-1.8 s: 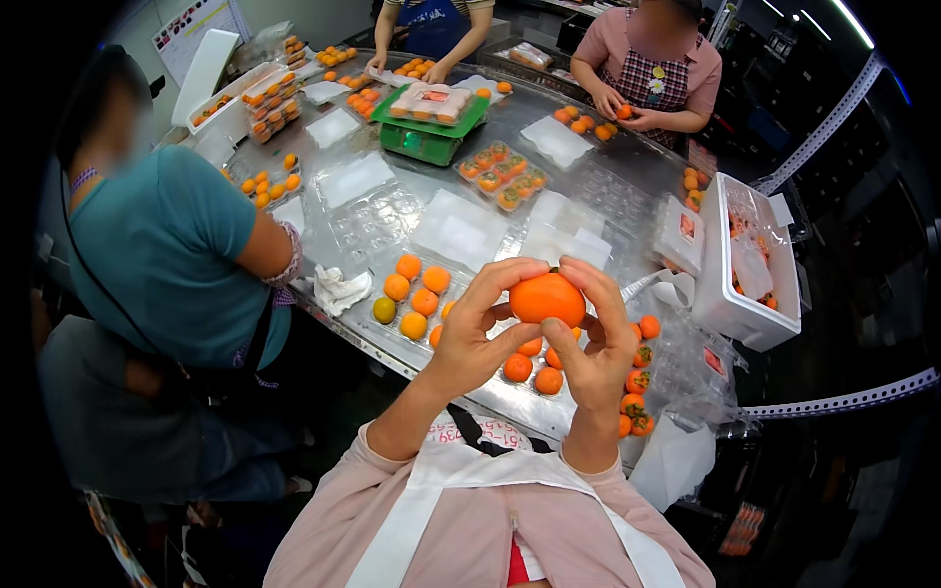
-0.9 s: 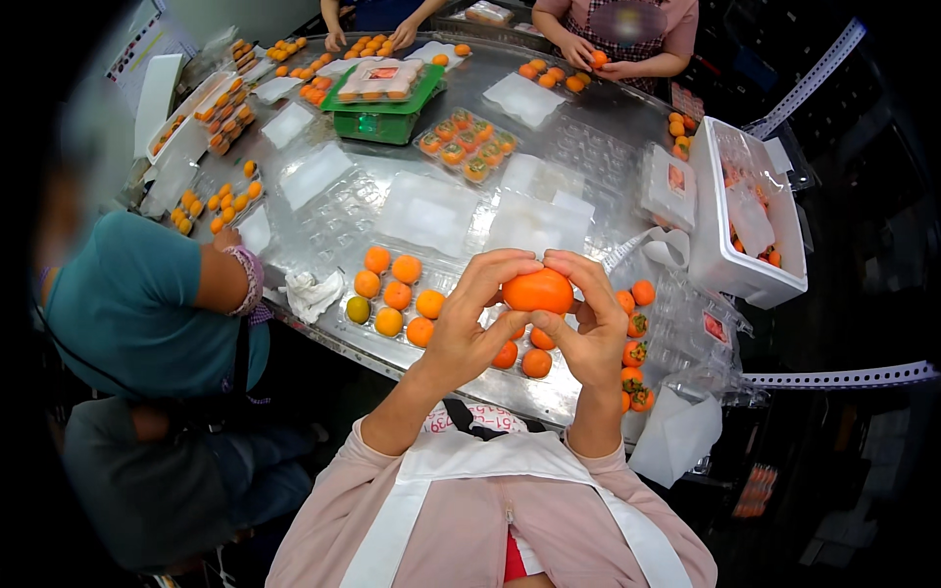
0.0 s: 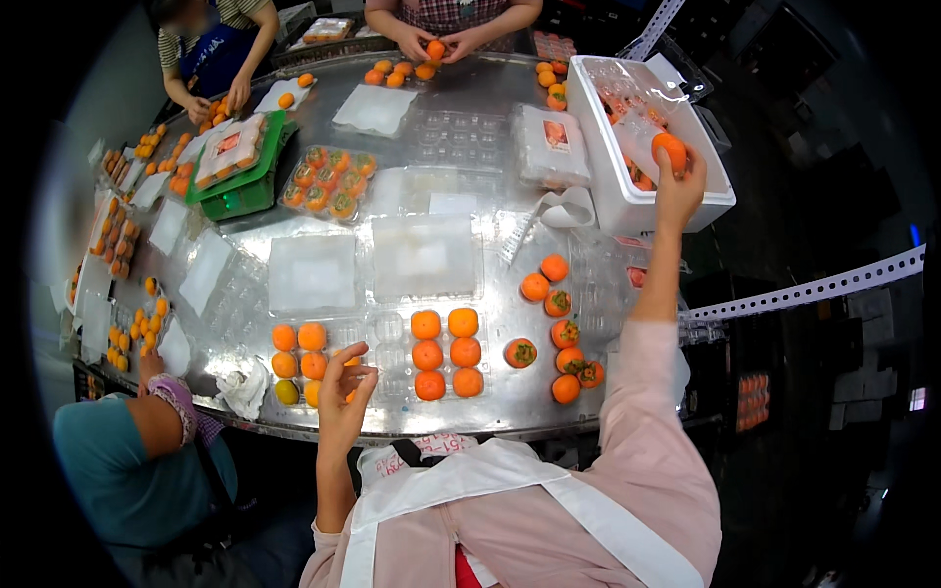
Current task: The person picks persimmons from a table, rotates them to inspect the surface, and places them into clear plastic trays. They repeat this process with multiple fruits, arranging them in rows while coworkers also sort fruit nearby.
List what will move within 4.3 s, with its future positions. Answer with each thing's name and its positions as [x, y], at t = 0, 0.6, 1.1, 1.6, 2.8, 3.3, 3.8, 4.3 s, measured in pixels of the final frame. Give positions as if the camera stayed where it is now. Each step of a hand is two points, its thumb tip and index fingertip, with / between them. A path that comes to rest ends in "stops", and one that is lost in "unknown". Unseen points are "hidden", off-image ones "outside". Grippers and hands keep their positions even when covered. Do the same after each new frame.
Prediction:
light orange persimmon with green calyx: [426, 323] [426, 323] [424, 326] [412, 362] [426, 382] [417, 401] [417, 405] [421, 394]
left hand: [374, 378]/[362, 346] [362, 412]/[351, 387] [378, 423]/[373, 402] [406, 390]/[399, 353] [424, 411]/[402, 365] [396, 391]/[425, 371] [408, 392]/[426, 373] [402, 385]/[424, 371]
right hand: [660, 152]/[681, 144] [563, 289]/[569, 269] [436, 328]/[418, 315] [418, 379]/[412, 331] [423, 376]/[419, 357] [399, 401]/[395, 383] [402, 396]/[395, 386] [402, 398]/[390, 373]

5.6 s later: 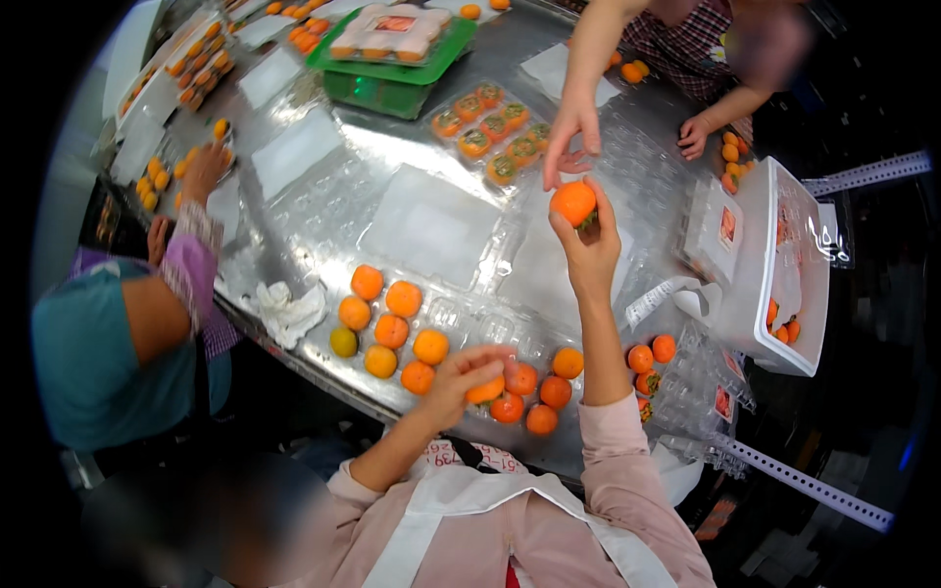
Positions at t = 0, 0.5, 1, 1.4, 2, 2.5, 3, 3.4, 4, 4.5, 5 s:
light orange persimmon with green calyx: [484, 387] [445, 392] [430, 433] [420, 445] [423, 446] [441, 447] [458, 450] [455, 443] [436, 384] [448, 380] [460, 384]
deep orange persimmon: [573, 203] [354, 486] [379, 524] [381, 538] [427, 499] [469, 476] [494, 465] [487, 457] [547, 353] [539, 343] [536, 345]
left hand: [494, 361]/[512, 353] [420, 342]/[469, 333] [403, 388]/[455, 393] [395, 401]/[446, 402] [438, 412]/[462, 424] [468, 420]/[477, 435] [491, 440]/[494, 439] [475, 443]/[491, 438] [427, 371]/[457, 361] [437, 367]/[466, 365] [435, 362]/[478, 367]
right hand: [553, 217]/[584, 181] [445, 394]/[443, 328] [443, 380]/[420, 378] [429, 458]/[420, 408] [465, 456]/[446, 411] [488, 461]/[472, 406] [493, 473]/[493, 423] [484, 477]/[488, 428] [540, 369]/[561, 334] [537, 361]/[550, 329] [495, 395]/[514, 345]

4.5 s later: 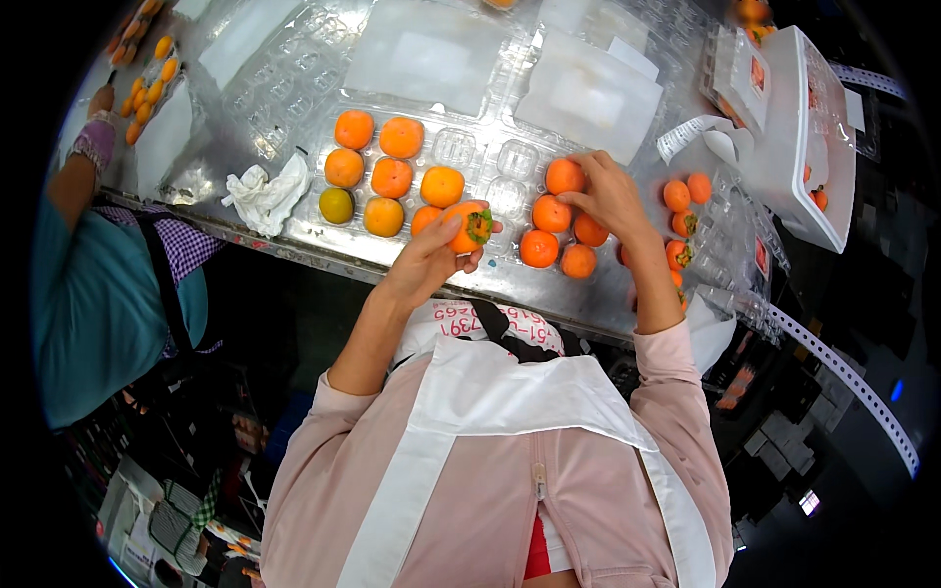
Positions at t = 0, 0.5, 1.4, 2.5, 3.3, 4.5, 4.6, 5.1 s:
light orange persimmon with green calyx: [468, 226] [484, 228] [501, 252] [546, 159] [514, 159] stops
left hand: [453, 212]/[485, 207] [450, 205]/[503, 206] [521, 269]/[501, 229] [453, 241]/[451, 225] [410, 239]/[409, 229] [407, 212]/[405, 199] [406, 211]/[405, 199] [388, 208]/[388, 199]
right hand: [564, 197]/[575, 161] [528, 236]/[544, 173] [510, 282]/[523, 235] [540, 181]/[556, 141] [516, 176]/[518, 139] [509, 14]/[506, 29] [506, 14]/[504, 29] [482, 36]/[484, 35]

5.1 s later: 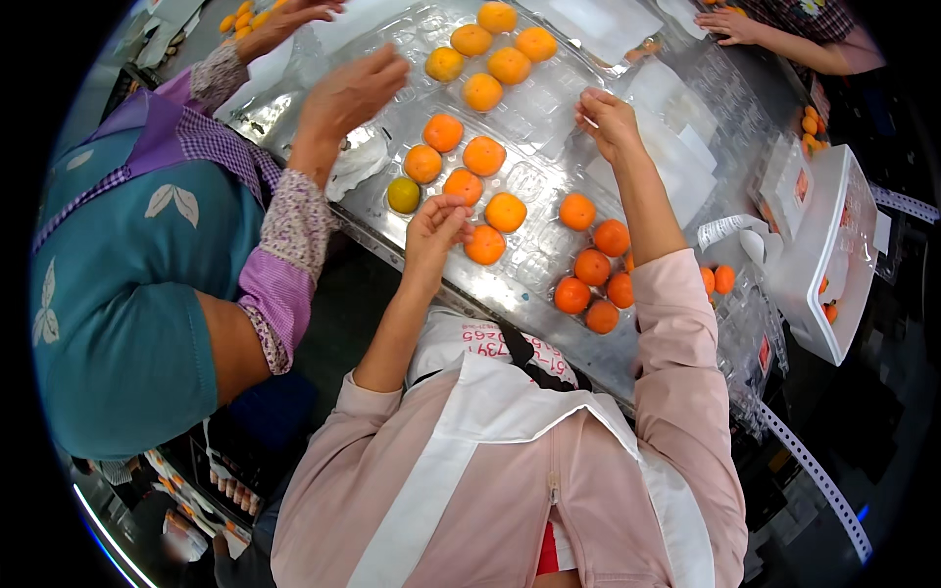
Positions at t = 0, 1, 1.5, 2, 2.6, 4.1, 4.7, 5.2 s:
left hand: [461, 210]/[462, 202] [410, 208]/[395, 194] [432, 208]/[420, 182] [409, 208]/[396, 186] [436, 266]/[430, 290] [564, 306]/[581, 281] [576, 247]/[594, 221] [563, 219]/[591, 194]
right hand: [584, 93]/[584, 93] [655, 226]/[658, 212] [644, 313]/[647, 302] [646, 314]/[648, 304] [652, 303]/[652, 292] [606, 308]/[611, 299] [625, 319]/[629, 312] [643, 349]/[653, 345]

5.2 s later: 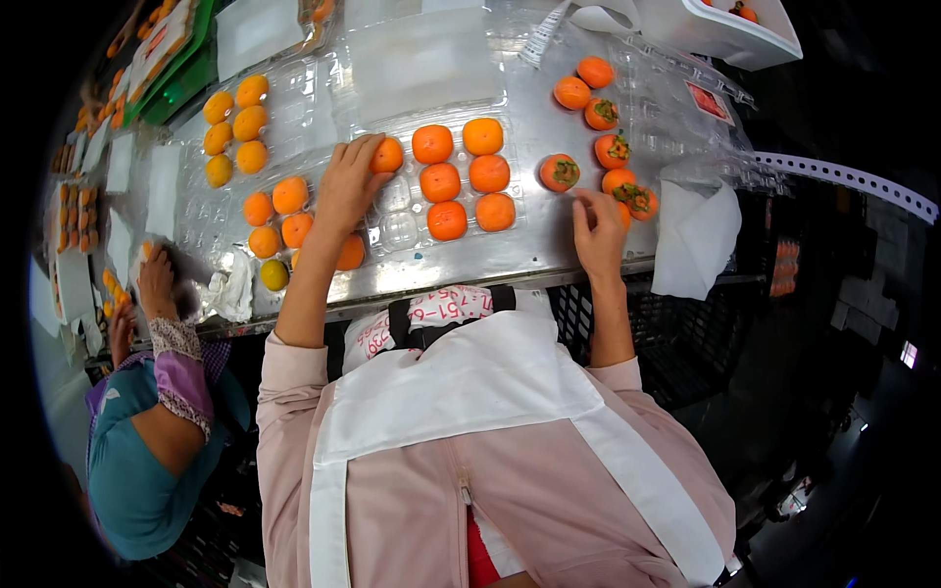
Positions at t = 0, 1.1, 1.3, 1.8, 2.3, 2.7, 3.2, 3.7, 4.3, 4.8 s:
orange persimmon: [619, 215] [543, 229] [515, 235] [512, 242] [585, 216] [600, 217] stops
orange persimmon with green calyx: [619, 184] [619, 184] [619, 184] [619, 184] [619, 184] [619, 185] [615, 178] [635, 176] [473, 250] [460, 266]
left hand: [386, 176]/[382, 134] [513, 243]/[519, 207] [494, 222]/[519, 211] [489, 219]/[519, 238] [474, 216]/[497, 224] [486, 239]/[498, 238] [483, 237]/[494, 234] [499, 234]/[507, 230] [447, 222]/[505, 219] [421, 230]/[491, 226]
right hand: [577, 207]/[585, 194] [526, 263]/[553, 204] [510, 266]/[530, 208] [524, 232]/[519, 202] [571, 223]/[593, 193] [607, 195]/[636, 177] [601, 183]/[627, 164] [620, 177]/[647, 157] [474, 280]/[491, 211] [474, 298]/[493, 219]

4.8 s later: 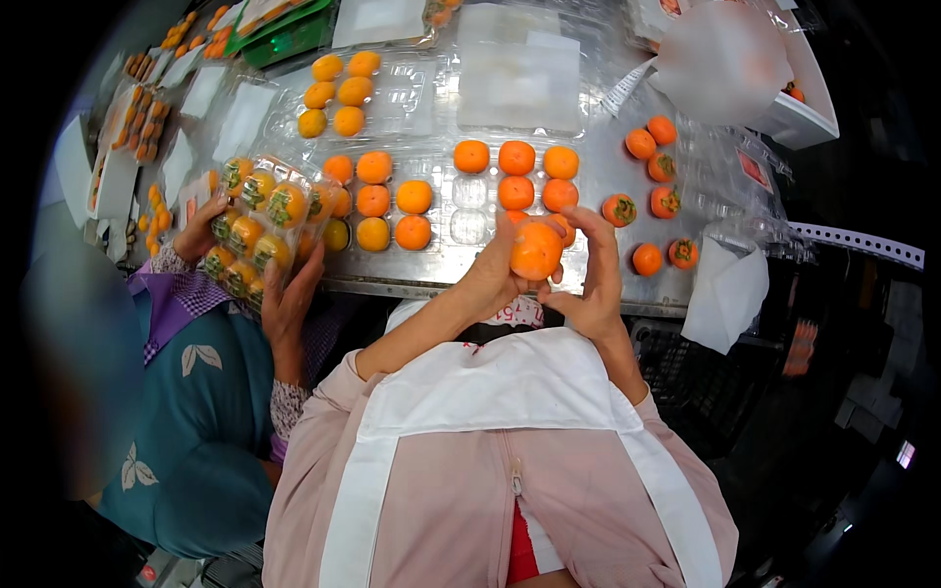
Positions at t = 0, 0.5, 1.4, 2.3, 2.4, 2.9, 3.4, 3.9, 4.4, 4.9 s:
orange persimmon with green calyx: [535, 250] hidden hidden [574, 312] [568, 317] [562, 296] [555, 272] [555, 268] [551, 262] [561, 277]
left hand: [508, 212]/[562, 230] [541, 244]/[550, 244] [560, 243]/[568, 249] [575, 279]/[584, 299] [577, 282]/[589, 294] [565, 246]/[582, 263] [540, 224]/[573, 247] [522, 233]/[552, 234] [516, 226]/[548, 231] [527, 233]/[552, 243]
right hand: [537, 284]/[571, 216] [527, 233]/[512, 206] [508, 255]/[519, 239] [611, 282]/[615, 265] [596, 284]/[602, 264] [539, 269]/[559, 237] [535, 275]/[558, 234] [535, 264]/[548, 233] [524, 267]/[547, 237] [552, 274]/[559, 239]

